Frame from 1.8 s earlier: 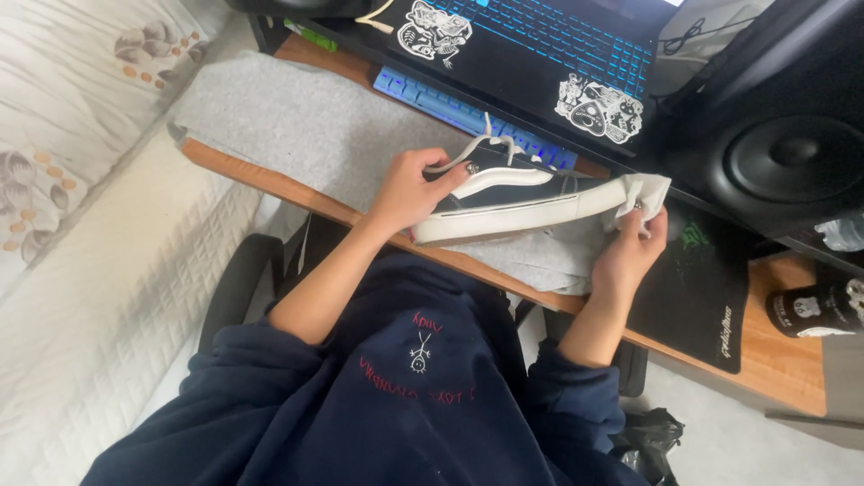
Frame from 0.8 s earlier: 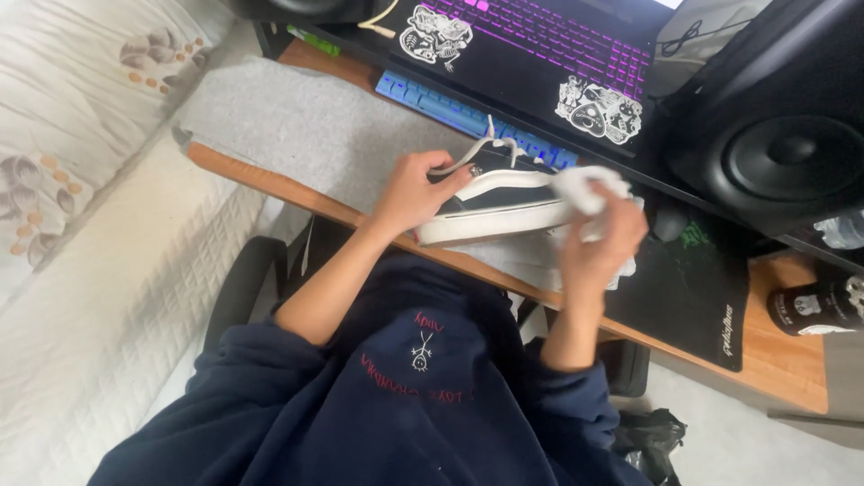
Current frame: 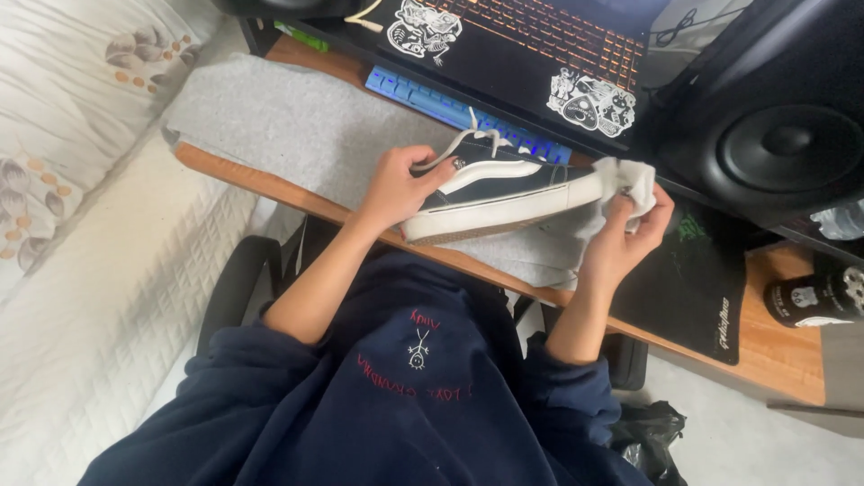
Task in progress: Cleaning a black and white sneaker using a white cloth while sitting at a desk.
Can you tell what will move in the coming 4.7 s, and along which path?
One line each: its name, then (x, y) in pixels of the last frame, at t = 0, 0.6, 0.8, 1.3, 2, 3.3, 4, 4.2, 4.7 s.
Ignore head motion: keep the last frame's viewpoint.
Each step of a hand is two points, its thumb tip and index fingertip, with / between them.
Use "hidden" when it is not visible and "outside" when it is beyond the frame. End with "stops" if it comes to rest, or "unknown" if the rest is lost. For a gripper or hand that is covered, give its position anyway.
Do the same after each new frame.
black and white sneaker: (497, 189) (505, 181) (491, 186) (502, 188) (494, 188) (486, 186) (498, 195) (494, 193) (480, 192)
white cleaning cloth: (626, 185) (455, 214) (528, 191) (637, 180) (579, 188) (518, 191) (504, 245) (617, 207) (648, 219)
left hand: (456, 162)/(438, 181) (457, 161)/(438, 180) (458, 163)/(443, 181) (463, 160)/(446, 180) (461, 159)/(442, 181) (430, 150)/(430, 187) (438, 189)/(435, 189) (433, 200)/(430, 187) (443, 171)/(435, 180)
right hand: (627, 201)/(640, 186) (460, 223)/(454, 215) (535, 210)/(530, 192) (624, 190)/(640, 174) (569, 199)/(579, 186) (525, 211)/(518, 189) (506, 250)/(496, 238) (617, 222)/(620, 200) (637, 229)/(670, 211)

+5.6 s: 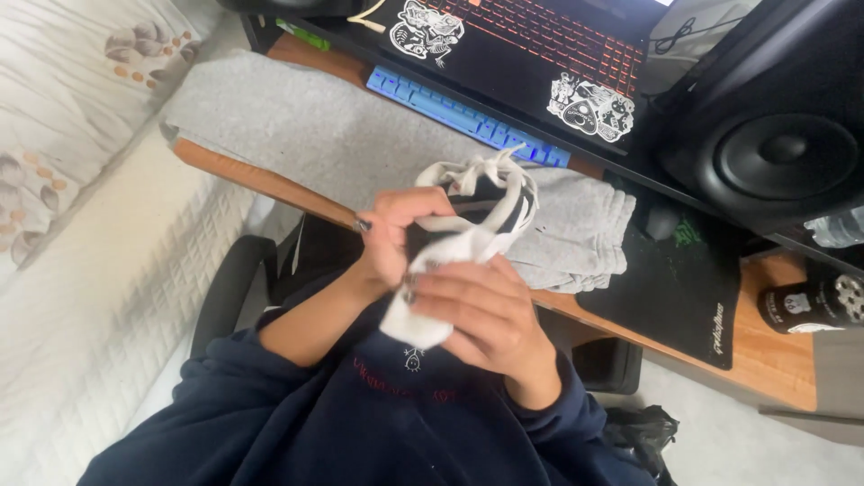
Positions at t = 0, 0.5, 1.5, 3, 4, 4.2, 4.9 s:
black and white sneaker: (475, 216) (475, 227) (412, 167) (457, 170) (471, 182) stops
white cleaning cloth: (432, 286) (454, 304) (581, 245) (545, 197) (537, 194) (472, 194) (453, 207)
left hand: (358, 216)/(458, 238) (388, 270)/(462, 263) (461, 266)/(455, 233) (391, 204)/(389, 124) (410, 191)/(399, 167) (407, 180)/(403, 166) (405, 181)/(403, 166)
right hand: (418, 326)/(410, 307) (451, 337)/(441, 324) (582, 240)/(581, 235) (542, 195)/(546, 190) (511, 214)/(525, 185) (447, 227)/(445, 196) (432, 225)/(429, 214)

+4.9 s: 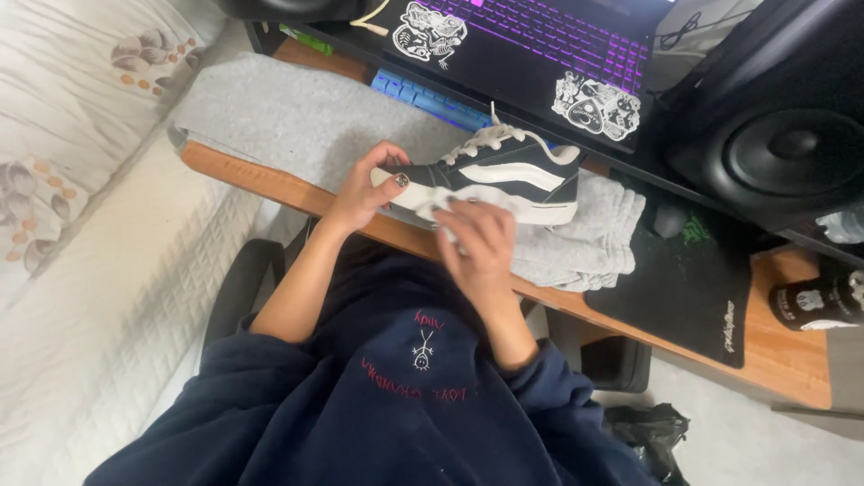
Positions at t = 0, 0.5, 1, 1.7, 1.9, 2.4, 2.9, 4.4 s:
white cleaning cloth: (459, 205) (528, 213) (523, 209) (443, 187) (441, 187) (531, 208) (581, 212) (494, 203)
left hand: (411, 180)/(408, 165) (410, 179)/(406, 163) (406, 179)/(405, 162) (401, 172)/(409, 159) (399, 172)/(408, 162) (396, 169)/(402, 161) (396, 170)/(402, 162) (384, 165)/(401, 162)
right hand: (439, 224)/(435, 213) (498, 218)/(497, 212) (496, 215)/(496, 208) (405, 212)/(399, 203) (403, 209)/(397, 201) (500, 215)/(496, 209) (567, 214)/(570, 202) (479, 215)/(471, 209)

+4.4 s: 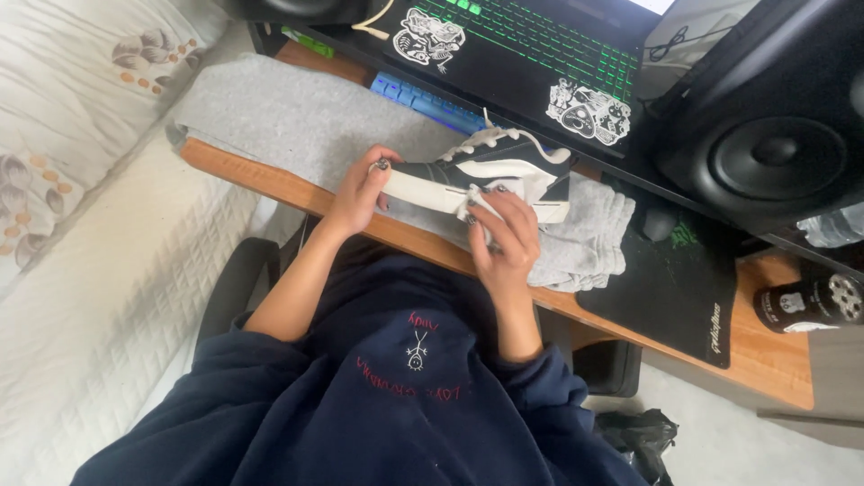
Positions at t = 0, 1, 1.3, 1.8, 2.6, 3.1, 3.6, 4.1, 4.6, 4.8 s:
white cleaning cloth: (491, 203) (423, 154) (432, 171) (566, 193) (572, 199) (575, 199) (578, 202) (559, 201) (545, 206) (544, 208)
right hand: (476, 214)/(469, 208) (381, 190)/(377, 187) (413, 201)/(408, 192) (543, 199)/(544, 191) (568, 201)/(574, 192) (574, 202)/(578, 192) (578, 207)/(581, 196) (550, 205)/(552, 196) (536, 208)/(539, 202) (535, 209)/(538, 203)

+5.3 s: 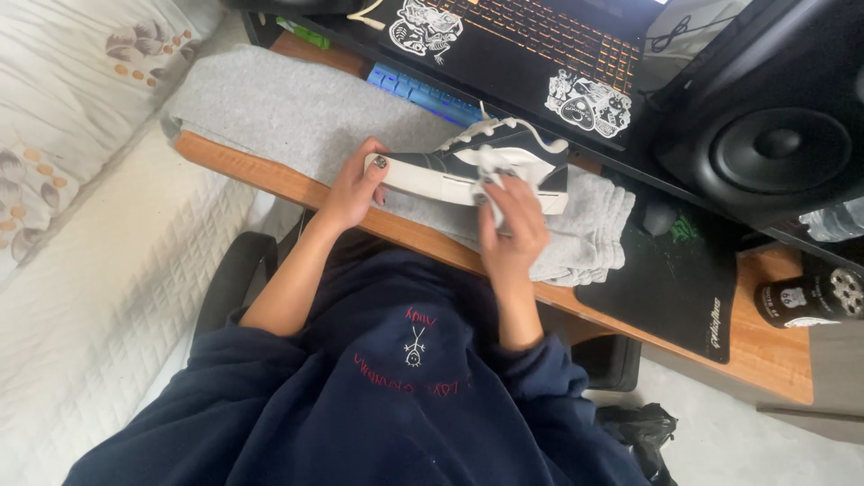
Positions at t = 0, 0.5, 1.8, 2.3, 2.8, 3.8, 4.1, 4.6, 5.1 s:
white cleaning cloth: (499, 173) (428, 157) (578, 178) (580, 195) (541, 184) (420, 138) (422, 154) (448, 160) (422, 150)
left hand: (384, 158)/(393, 166) (387, 162)/(396, 167) (388, 162)/(395, 167) (388, 165)/(396, 164) (388, 162)/(395, 165) (367, 149)/(399, 159) stops
right hand: (488, 192)/(484, 183) (408, 188)/(403, 179) (579, 182)/(577, 173) (584, 193)/(584, 187) (526, 192)/(527, 184) (369, 169)/(365, 167) (395, 180)/(392, 176) (431, 189)/(424, 186) (395, 178)/(388, 176)

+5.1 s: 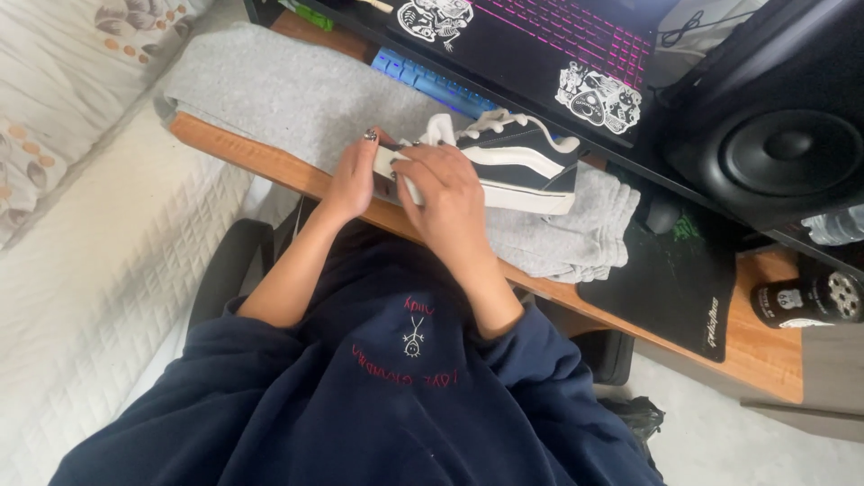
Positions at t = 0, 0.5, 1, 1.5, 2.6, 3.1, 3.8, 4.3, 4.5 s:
white cleaning cloth: (428, 142) (433, 149) (561, 158) (586, 177) (582, 178) (452, 140) (580, 175) (581, 160) (506, 140)
left hand: (372, 132)/(402, 153) (374, 140)/(401, 160) (368, 134)/(394, 152) (383, 145)/(396, 156) (390, 152)/(396, 157) stops
right hand: (400, 170)/(393, 168) (405, 182)/(403, 180) (545, 176)/(545, 164) (582, 180)/(580, 169) (579, 185)/(577, 171) (431, 184)/(424, 170) (595, 177)/(577, 172) (570, 182)/(565, 168) (494, 177)/(481, 165)

